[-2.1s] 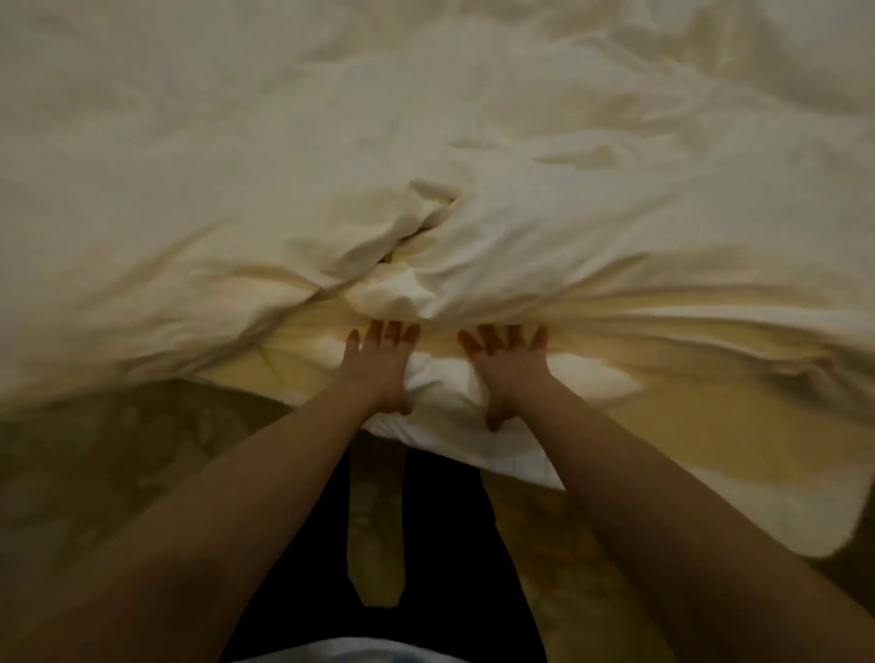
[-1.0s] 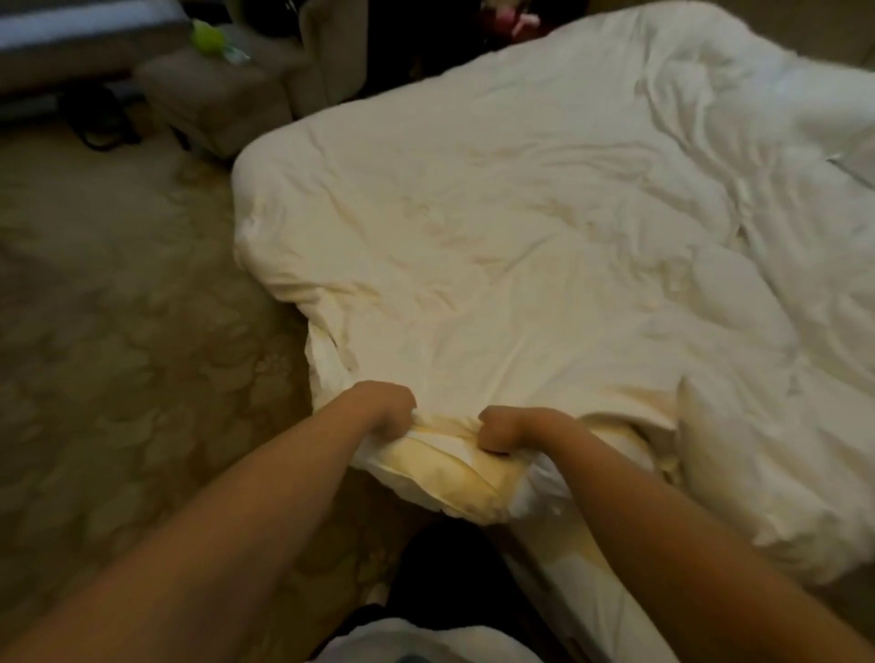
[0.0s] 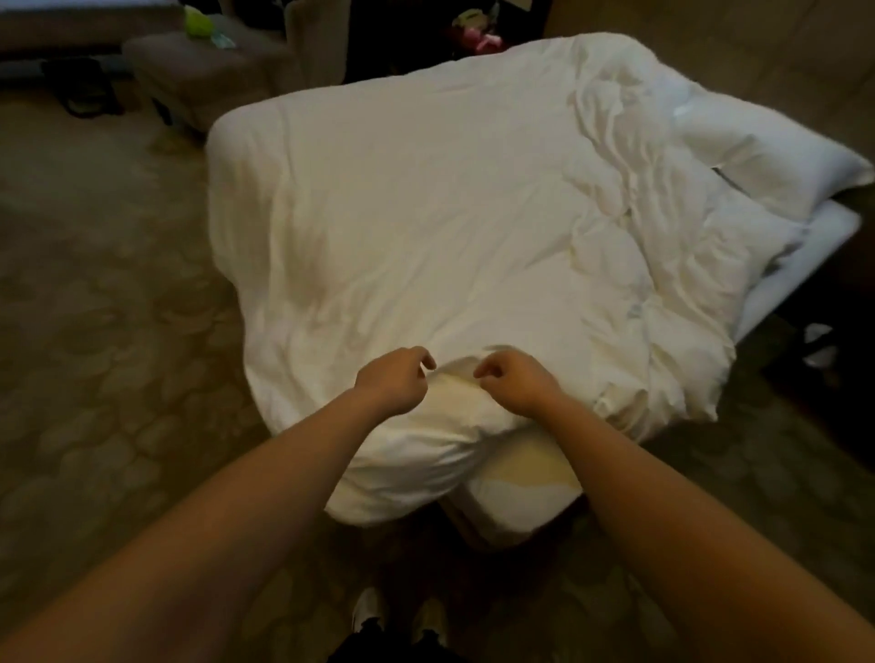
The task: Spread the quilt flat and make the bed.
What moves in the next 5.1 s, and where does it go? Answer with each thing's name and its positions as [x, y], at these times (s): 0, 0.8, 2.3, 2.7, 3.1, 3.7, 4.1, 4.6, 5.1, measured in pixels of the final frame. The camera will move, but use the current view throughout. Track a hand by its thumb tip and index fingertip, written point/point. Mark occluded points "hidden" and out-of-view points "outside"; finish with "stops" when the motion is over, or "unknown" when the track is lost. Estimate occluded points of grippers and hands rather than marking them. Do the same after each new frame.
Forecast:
white quilt: [465, 239] [465, 239] [531, 263] [581, 251] [687, 257] [747, 235] [795, 222] [793, 240] [832, 284]
left hand: [416, 370]/[432, 363] [521, 437]/[528, 421] [528, 353]/[525, 353] [569, 400]/[557, 404] [705, 437]/[685, 420] [787, 407]/[762, 396] outside/[861, 393] [864, 479]/[834, 450] outside
right hand: [485, 377]/[472, 376] [574, 445]/[558, 430] [572, 344]/[551, 341] [630, 379]/[611, 382] [764, 389]/[762, 399] [852, 352]/[849, 366] [862, 319]/outside [853, 377]/[874, 391] outside

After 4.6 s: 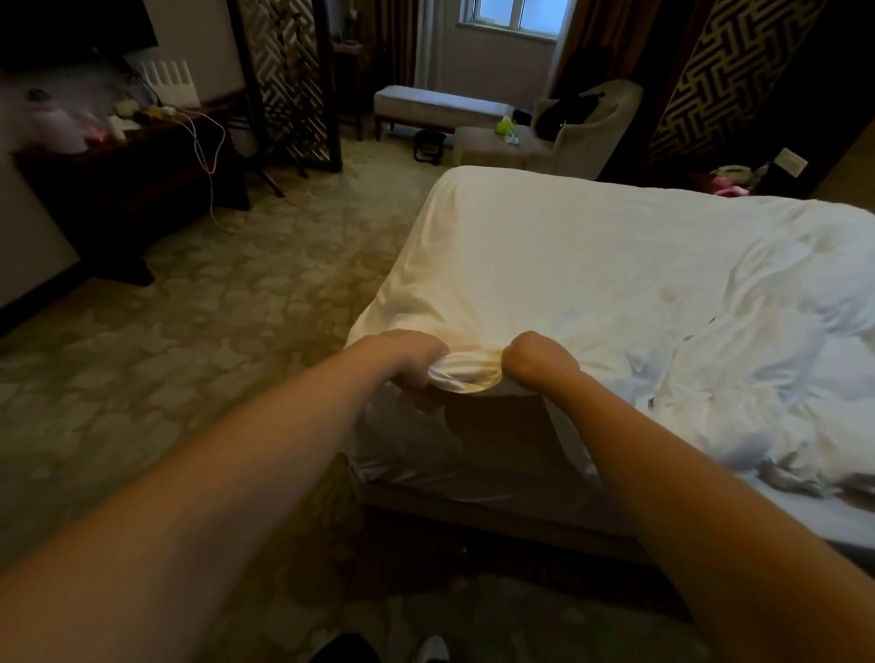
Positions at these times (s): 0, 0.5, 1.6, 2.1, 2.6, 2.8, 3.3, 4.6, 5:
white quilt: [622, 294] [595, 331] [510, 297] [510, 297] [510, 297] [510, 297] [510, 297] outside outside
left hand: [423, 379]/[439, 369] [414, 460]/[429, 444] [836, 485]/[837, 481] outside outside outside outside/[869, 399] outside outside
right hand: [516, 357]/[514, 368] [520, 427]/[517, 440] outside outside outside outside outside outside outside

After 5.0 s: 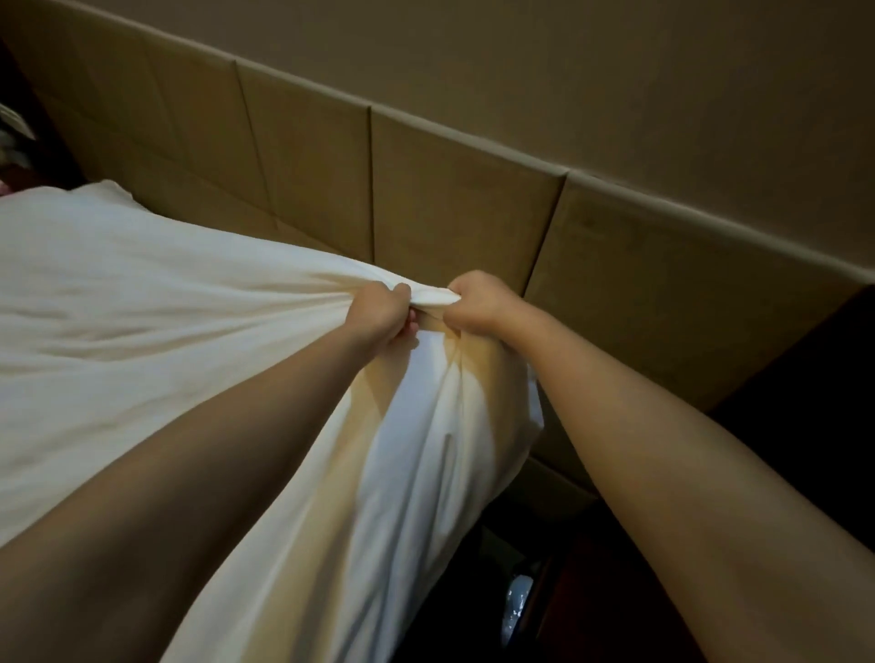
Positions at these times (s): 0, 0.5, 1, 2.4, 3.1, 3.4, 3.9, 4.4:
white quilt: [178, 349] [270, 359] [136, 353] [22, 281] [103, 285] [157, 308] [213, 294] [209, 349]
left hand: [398, 294]/[408, 315] [430, 369]/[444, 384] [335, 353]/[337, 351] [195, 259]/[195, 279] [288, 283]/[287, 303] [344, 318]/[340, 337] [371, 294]/[378, 300] [412, 393]/[404, 371]
right hand: [452, 318]/[444, 326] [489, 395]/[488, 389] [388, 348]/[388, 333] [206, 274]/[209, 281] [300, 307]/[325, 315] [345, 349]/[357, 347] [406, 319]/[408, 319] [449, 408]/[439, 394]

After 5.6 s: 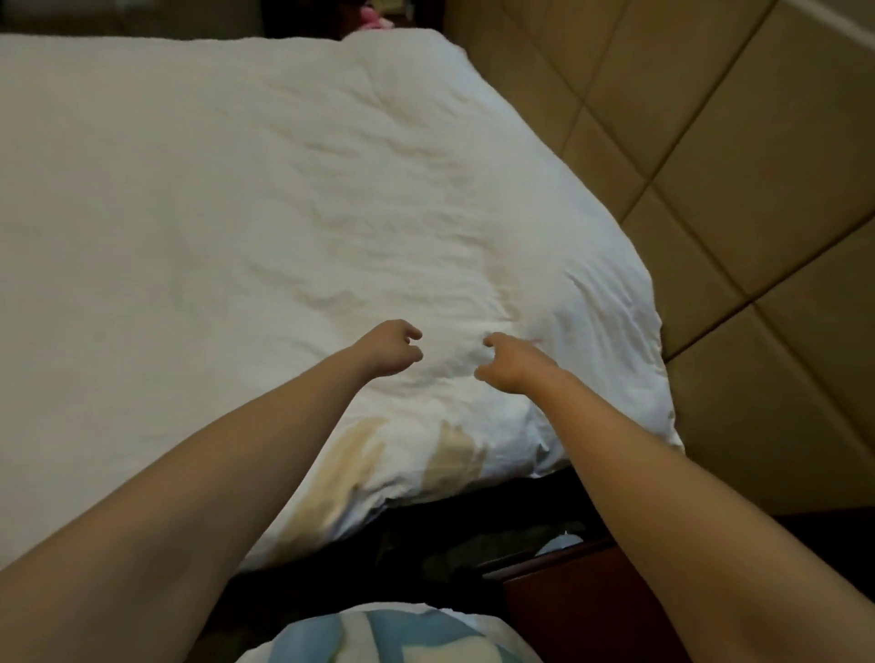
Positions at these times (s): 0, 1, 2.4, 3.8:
left hand: [417, 353]/[417, 334] outside unknown
right hand: [481, 368]/[487, 335] outside unknown

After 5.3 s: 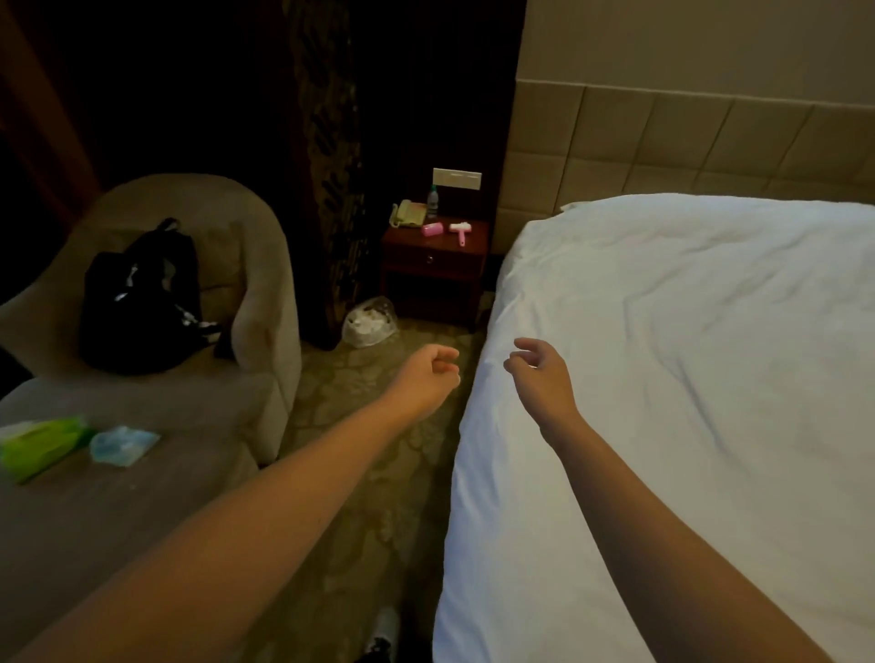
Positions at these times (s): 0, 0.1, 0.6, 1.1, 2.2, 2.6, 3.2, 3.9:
white quilt: [711, 396] [711, 396] [711, 396] [711, 396] [711, 396] [627, 200] [617, 182] [605, 131]
left hand: [457, 373]/[455, 352] [451, 336]/[451, 319] [474, 220]/[476, 212] [501, 175]/[505, 172] [556, 187]/[558, 188] [556, 216]/[559, 218] [554, 203]/[552, 207] [565, 141]/[567, 138]
right hand: [513, 356]/[518, 338] [501, 322]/[508, 309] [505, 220]/[513, 213] [526, 172]/[534, 169] [563, 182]/[569, 183] [570, 215]/[572, 216] [566, 198]/[566, 195] [575, 139]/[576, 137]

